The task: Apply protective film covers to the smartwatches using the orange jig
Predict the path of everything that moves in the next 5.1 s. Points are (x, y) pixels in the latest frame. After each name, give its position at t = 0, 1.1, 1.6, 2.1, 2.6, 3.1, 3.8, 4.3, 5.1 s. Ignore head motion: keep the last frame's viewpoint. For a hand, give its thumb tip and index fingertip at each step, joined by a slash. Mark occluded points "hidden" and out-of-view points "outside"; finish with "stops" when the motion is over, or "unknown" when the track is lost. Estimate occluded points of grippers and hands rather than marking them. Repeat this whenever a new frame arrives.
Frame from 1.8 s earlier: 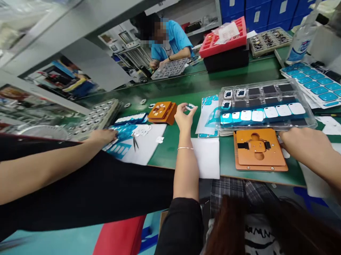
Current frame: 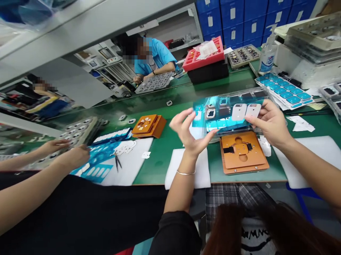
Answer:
white smartwatch case: (224, 101) (224, 101) (224, 101) (224, 101) (224, 101) (224, 100) (245, 135) (248, 139) (237, 153)
short blue backing film: (224, 115) (214, 125) (215, 123) (189, 126) (188, 129) (188, 132) stops
black and white film cover: (253, 111) (231, 131) (238, 125) (239, 148) (244, 150) (244, 151) (242, 149) (241, 148) hidden
black and white film cover: (239, 112) (240, 137) (237, 141) hidden hidden hidden hidden hidden hidden
left hand: (218, 131)/(202, 116) (233, 140)/(231, 144) (229, 136)/(231, 138) (185, 119)/(184, 128) (196, 125)/(192, 130) (241, 161)/(244, 151) (242, 163)/(240, 153) (239, 161)/(238, 153) (233, 160)/(238, 136)
right hand: (243, 118)/(250, 109) (228, 146)/(227, 132) (243, 124)/(240, 118) (241, 144)/(243, 145) (239, 138)/(242, 138) (225, 109)/(225, 105) (238, 131)/(237, 133) (250, 145)/(254, 141) (251, 160)/(242, 161)

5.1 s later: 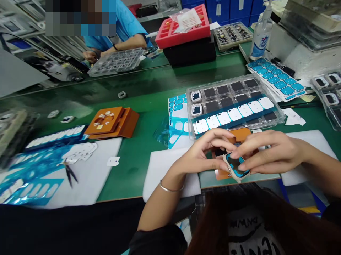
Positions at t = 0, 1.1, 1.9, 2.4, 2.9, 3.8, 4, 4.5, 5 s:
white smartwatch case: (237, 165) (236, 148) (237, 145) (238, 146) (236, 148) (235, 149) (235, 150) hidden hidden
left hand: (231, 172)/(236, 139) (232, 153)/(221, 130) (234, 154)/(227, 142) (230, 155)/(235, 148) (206, 140)/(214, 128) (215, 135)/(217, 126) (214, 134)/(215, 125) (180, 122)/(182, 119) (185, 121)/(186, 119)
right hand: (254, 171)/(243, 174) (240, 153)/(237, 152) (244, 137)/(237, 142) (241, 138)/(229, 144) (240, 155)/(231, 148) (235, 157)/(230, 146) (235, 161)/(227, 140) (208, 177)/(189, 137) (211, 160)/(193, 131)

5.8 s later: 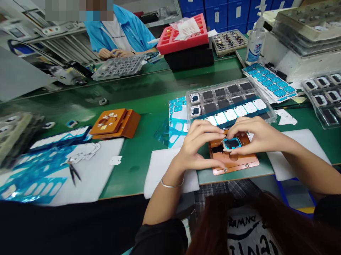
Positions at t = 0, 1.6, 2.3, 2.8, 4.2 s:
white smartwatch case: (232, 144) (215, 136) (147, 125) (136, 113) (136, 113)
short blue backing film: (172, 132) (172, 132) (172, 132) (172, 132) (214, 123)
left hand: (230, 170)/(226, 138) (224, 159)/(213, 131) (156, 121)/(147, 122) (157, 122)/(156, 118) (200, 117)/(192, 99)

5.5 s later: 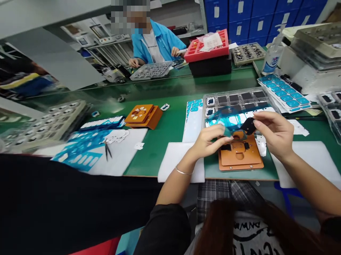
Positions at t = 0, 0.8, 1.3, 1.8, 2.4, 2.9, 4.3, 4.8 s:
white smartwatch case: (210, 111) (210, 111) (210, 111) (210, 111) (210, 111) (210, 111) (234, 107) (246, 138)
short blue backing film: (228, 120) (158, 214) hidden hidden hidden hidden hidden hidden
black and white film cover: (248, 126) (238, 145) (239, 142) (240, 140) (237, 146) stops
left hand: (232, 139)/(231, 143) (158, 240)/(157, 247) outside (184, 206)/(183, 201) (213, 178)/(214, 174) (231, 146)/(234, 146) (238, 162)/(239, 154) (236, 159)/(238, 152)
right hand: (253, 122)/(250, 116) (240, 144)/(241, 141) unknown

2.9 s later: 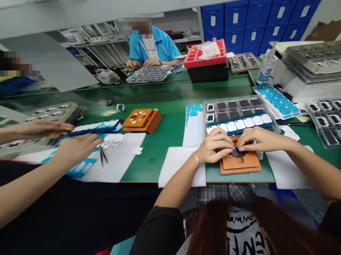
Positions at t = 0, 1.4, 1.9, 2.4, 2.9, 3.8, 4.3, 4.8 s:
white smartwatch case: (210, 118) (236, 116) (245, 143) (237, 148) stops
left hand: (233, 150)/(235, 150) (239, 165)/(238, 158) (237, 163)/(238, 156) (226, 139)/(223, 146) (226, 139)/(223, 146) (214, 129)/(213, 141) (203, 124)/(204, 139) (229, 146)/(229, 143)
right hand: (240, 149)/(238, 153) (236, 108)/(233, 112) (243, 148)/(244, 142) (238, 154)/(236, 149) (238, 155)/(239, 152) (229, 160)/(219, 130) (214, 168)/(203, 141) (238, 158)/(238, 148)

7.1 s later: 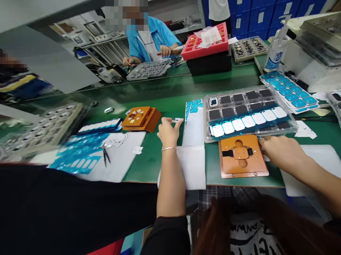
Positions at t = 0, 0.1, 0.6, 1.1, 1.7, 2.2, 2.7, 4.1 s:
white smartwatch case: (175, 121) (177, 123) (171, 102) stops
long blue strip of white film covers: (248, 122) (248, 122) (248, 122) (248, 122) (248, 122) (241, 123) (234, 124) (250, 123)
left hand: (183, 119)/(175, 119) (181, 122)/(173, 121) (182, 121)/(181, 119) (218, 129)/(210, 117) (225, 133)/(220, 122) (220, 134)/(225, 133) (218, 126)/(221, 130) (231, 147)/(227, 146)

